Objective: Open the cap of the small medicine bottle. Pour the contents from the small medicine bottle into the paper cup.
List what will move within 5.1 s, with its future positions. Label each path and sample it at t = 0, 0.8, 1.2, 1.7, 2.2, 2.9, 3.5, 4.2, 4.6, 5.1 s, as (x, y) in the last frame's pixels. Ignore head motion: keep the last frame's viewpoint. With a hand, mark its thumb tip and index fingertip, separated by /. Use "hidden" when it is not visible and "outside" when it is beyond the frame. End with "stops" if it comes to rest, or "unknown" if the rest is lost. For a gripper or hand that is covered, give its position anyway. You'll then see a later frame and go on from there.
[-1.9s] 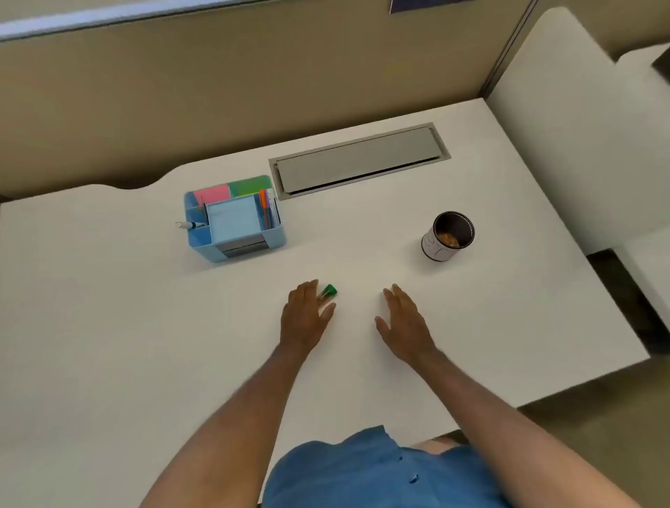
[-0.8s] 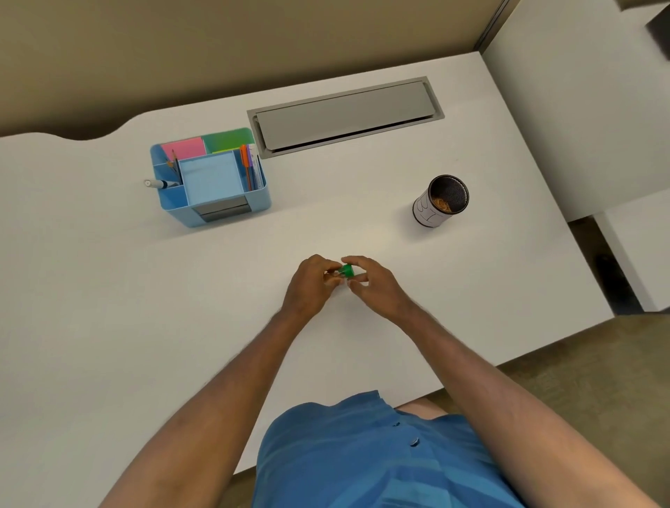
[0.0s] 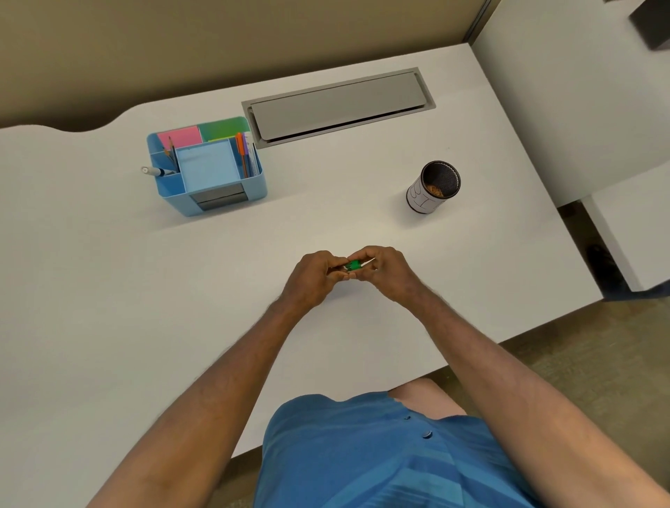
small clear medicine bottle: (339, 268) (346, 267) (334, 265) (336, 269) (391, 228) (479, 183) (463, 181) stops
green bottle cap: (354, 265) (362, 261) (367, 248) (366, 253) (380, 254) stops
left hand: (347, 273)/(350, 265) (353, 273)/(354, 262) (339, 273)/(337, 260) (342, 275)/(340, 263) (396, 235)/(393, 220) (449, 203)/(427, 169) (453, 199)/(437, 167) stops
right hand: (348, 277)/(349, 265) (361, 272)/(357, 261) (365, 259)/(366, 246) (368, 263)/(364, 252) (391, 241)/(393, 228) (475, 190)/(478, 182) (466, 187)/(460, 172) (462, 188)/(456, 173) stops

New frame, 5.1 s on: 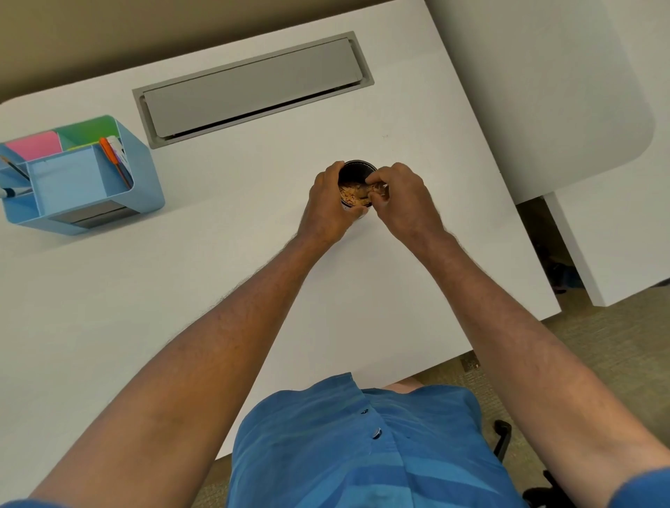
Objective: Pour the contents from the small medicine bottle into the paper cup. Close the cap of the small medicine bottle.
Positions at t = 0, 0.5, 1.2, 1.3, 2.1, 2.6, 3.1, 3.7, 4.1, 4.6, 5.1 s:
small clear medicine bottle: (375, 191) (375, 185) (376, 188) (375, 189) (350, 206) (276, 245) (210, 290) (176, 303) (151, 302) (142, 295) (133, 292)
green bottle cap: (271, 282) (271, 282) (271, 282) (271, 282) (271, 282) (271, 282) (272, 277) (188, 289) (154, 300) (146, 294) (136, 289)
left hand: (368, 208)/(347, 168) (367, 209)/(345, 167) (367, 210)/(345, 166) (366, 209)/(344, 166) (344, 217)/(335, 200) (279, 243)/(273, 235) (216, 300)/(212, 288) (179, 312)/(177, 297) (158, 309)/(155, 294) (156, 301)/(152, 282) (149, 298)/(140, 282)
right hand: (376, 195)/(369, 181) (376, 194)/(370, 181) (373, 194)/(371, 180) (377, 196)/(373, 178) (351, 224)/(356, 214) (300, 267)/(300, 254) (276, 288)/(272, 267) (194, 289)/(195, 275) (168, 302)/(170, 285) (163, 299)/(155, 281) (151, 292)/(150, 278)

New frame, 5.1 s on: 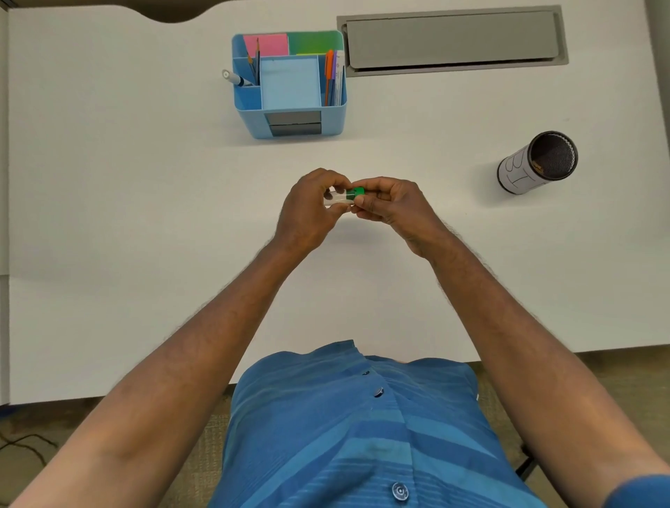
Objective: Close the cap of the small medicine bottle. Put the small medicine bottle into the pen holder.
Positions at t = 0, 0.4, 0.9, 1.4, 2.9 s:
small clear medicine bottle: (338, 197) (333, 195) (330, 192) (327, 185) hidden
green bottle cap: (356, 193) (349, 190) (349, 189) (345, 181) hidden
left hand: (350, 207)/(347, 190) (344, 207)/(336, 187) (338, 202)/(336, 184) (336, 195)/(332, 176) (238, 109)/(234, 106)
right hand: (359, 201)/(354, 189) (353, 202)/(348, 185) (352, 201)/(348, 184) (346, 193)/(343, 177) (251, 98)/(246, 102)

